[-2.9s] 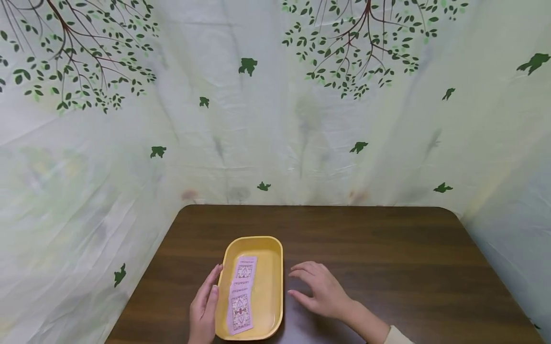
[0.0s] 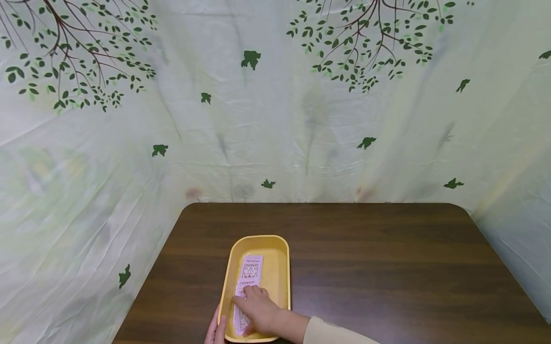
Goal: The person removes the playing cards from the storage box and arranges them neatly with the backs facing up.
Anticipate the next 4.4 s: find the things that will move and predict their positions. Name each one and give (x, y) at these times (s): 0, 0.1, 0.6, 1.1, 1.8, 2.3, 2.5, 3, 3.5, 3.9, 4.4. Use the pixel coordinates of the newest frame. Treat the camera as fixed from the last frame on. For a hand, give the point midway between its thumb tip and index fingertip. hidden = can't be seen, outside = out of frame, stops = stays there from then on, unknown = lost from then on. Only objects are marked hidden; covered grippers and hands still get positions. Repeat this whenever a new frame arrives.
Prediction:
pink-backed playing card: (245, 313) (245, 313) (246, 313) (246, 313) (246, 313) (245, 313) (245, 313) (246, 314) (246, 311) (246, 307) (248, 299)
right hand: (231, 318) (230, 317) (231, 319) (232, 321) (232, 319) (232, 317) (232, 317) (232, 319) (232, 315) (233, 314) (232, 305)

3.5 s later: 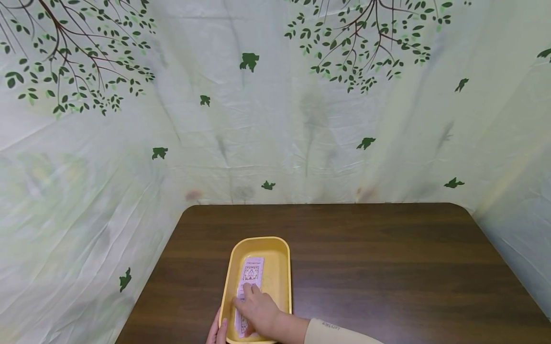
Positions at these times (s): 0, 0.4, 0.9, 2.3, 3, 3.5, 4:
pink-backed playing card: (246, 313) (247, 309) (248, 301) (247, 311) (290, 253) (309, 251) (311, 259)
right hand: (233, 318) (234, 316) (232, 308) (230, 317) (272, 255) (296, 255) (296, 265)

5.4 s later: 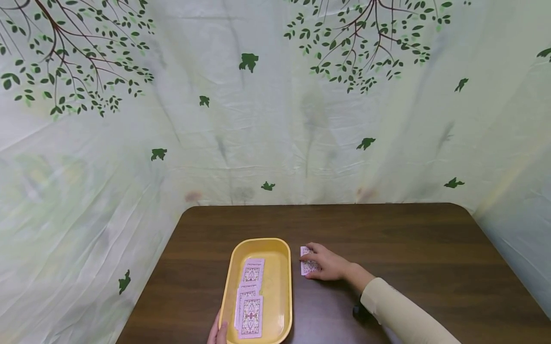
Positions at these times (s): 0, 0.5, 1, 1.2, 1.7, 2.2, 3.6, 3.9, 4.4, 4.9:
right hand: (296, 268) (295, 269) (295, 267) (293, 263) (274, 248) (251, 275) (238, 317) (238, 318) (238, 317) (238, 314)

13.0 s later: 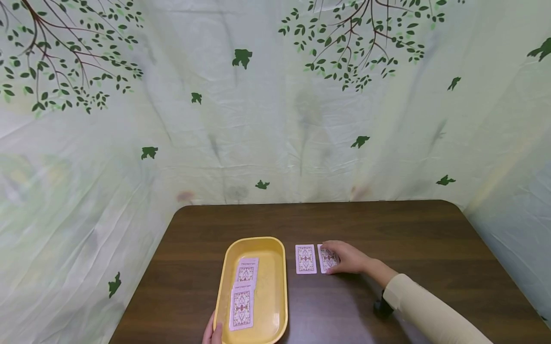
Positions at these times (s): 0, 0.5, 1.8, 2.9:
right hand: (315, 259) (316, 258) (256, 263) (238, 315)

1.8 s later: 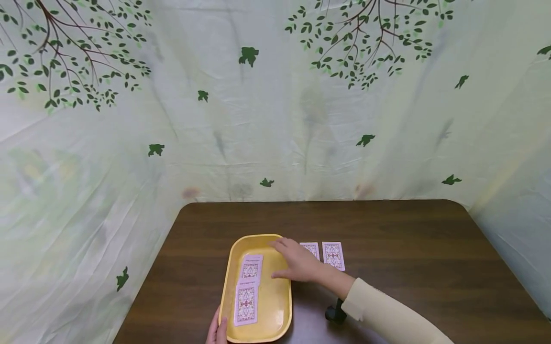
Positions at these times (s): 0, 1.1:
right hand: (261, 260) (243, 311)

